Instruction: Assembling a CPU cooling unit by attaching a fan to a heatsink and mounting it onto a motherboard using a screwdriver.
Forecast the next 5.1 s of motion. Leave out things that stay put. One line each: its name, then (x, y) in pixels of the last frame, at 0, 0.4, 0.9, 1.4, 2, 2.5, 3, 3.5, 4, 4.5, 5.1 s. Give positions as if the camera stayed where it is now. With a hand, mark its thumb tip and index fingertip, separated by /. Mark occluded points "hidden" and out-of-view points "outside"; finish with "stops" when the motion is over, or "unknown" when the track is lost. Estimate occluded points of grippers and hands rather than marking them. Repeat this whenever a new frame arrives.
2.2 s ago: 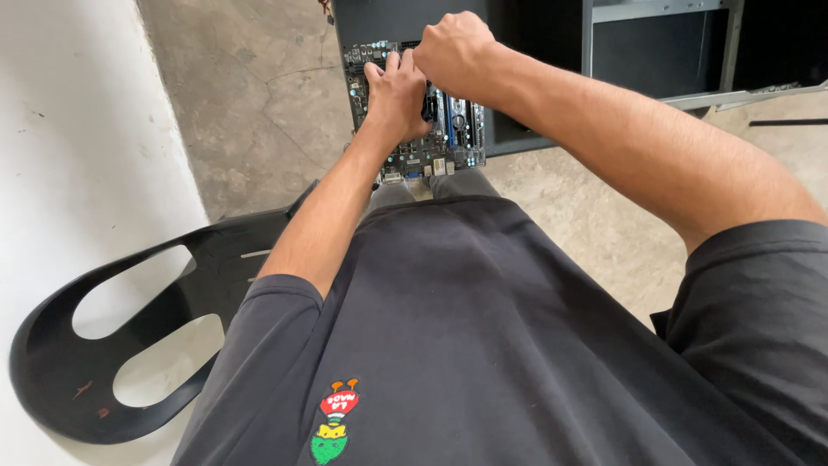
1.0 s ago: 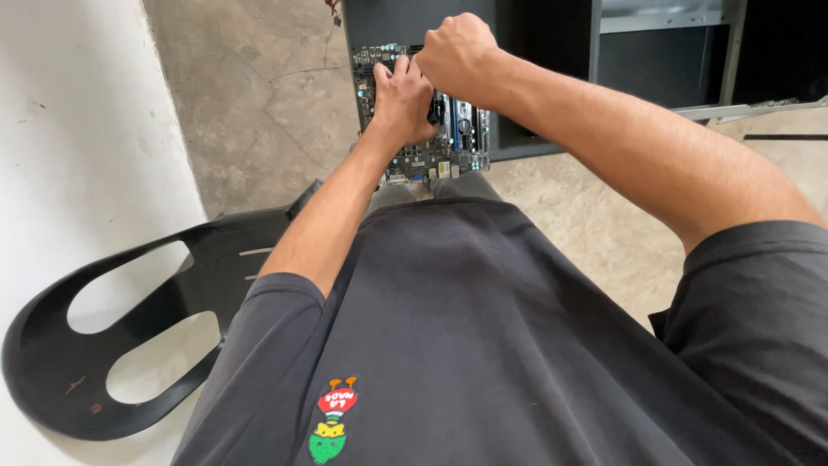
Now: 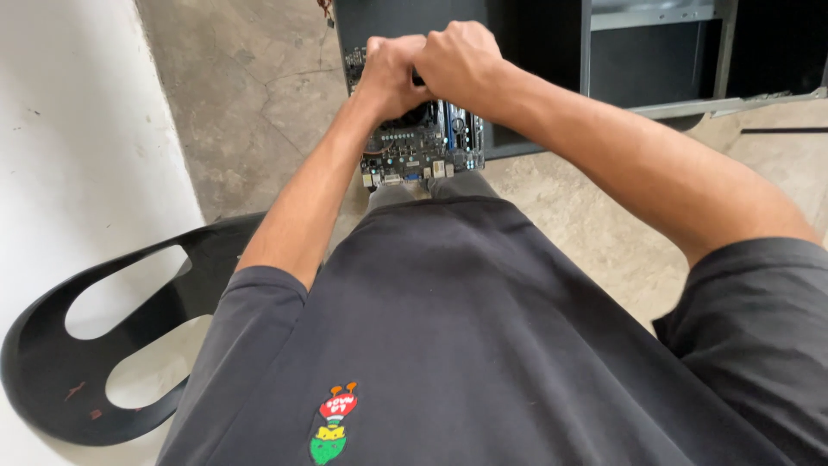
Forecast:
yellow-handled screwdriver: hidden hidden hidden hidden hidden (625, 59) (730, 138) (711, 37) outside (557, 61) (531, 118)
small metal screw: hidden hidden hidden hidden hidden hidden hidden hidden outside (461, 65) (464, 117)
left hand: (436, 92)/(428, 80) (438, 79)/(433, 78) (437, 133)/(430, 78) (437, 129)/(434, 56) (431, 123)/(429, 89) (491, 77)/(488, 31) outside outside (492, 4)/outside (455, 68)/(473, 55) (457, 115)/(481, 76)
right hand: (437, 72)/(442, 73) (449, 63)/(456, 69) (440, 59)/(451, 68) (445, 74)/(444, 60) (438, 87)/(446, 87) (629, 73)/(633, 81) (723, 142)/(709, 145) (708, 51)/(710, 27) outside (567, 71)/(570, 45) (537, 115)/(551, 106)

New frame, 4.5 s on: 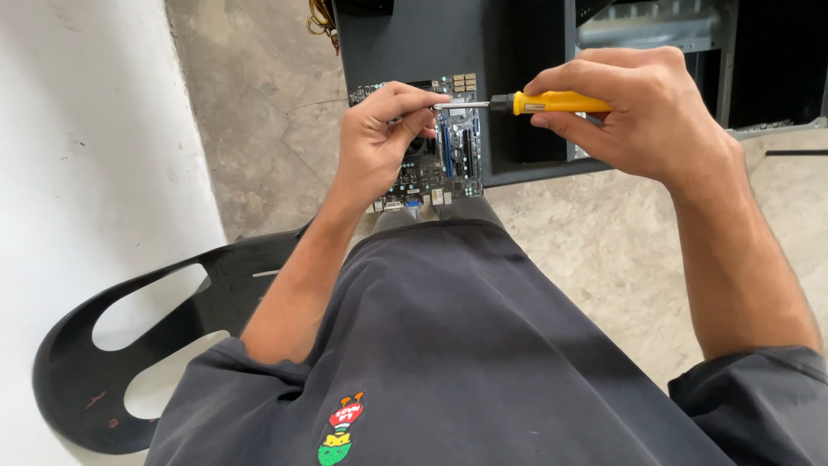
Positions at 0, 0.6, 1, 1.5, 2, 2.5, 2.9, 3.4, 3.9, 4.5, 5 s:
yellow-handled screwdriver: (521, 104) (510, 152) (519, 179) (524, 188) (501, 166) (473, 147) (459, 134) (452, 129) (442, 128) (443, 130) hidden
small metal screw: (435, 107) (450, 149) hidden hidden hidden hidden hidden hidden hidden hidden hidden
left hand: (430, 109)/(446, 99) (445, 147)/(463, 113) (465, 171)/(482, 149) (476, 181)/(481, 163) (437, 160)/(441, 133) (440, 136)/(442, 134) (439, 136)/(443, 138) (446, 147)/(448, 122) (456, 145)/(446, 121) (455, 150)/(442, 144) (440, 143)/(427, 147)
right hand: (532, 113)/(532, 90) (516, 149)/(528, 141) (500, 176)/(506, 170) (473, 183)/(477, 184) (459, 160)/(466, 162) (440, 147)/(448, 149) (432, 145)/(441, 145) (439, 143)/(449, 150) (458, 145)/(457, 138) (436, 137)/(461, 127) (441, 130)/(448, 129)

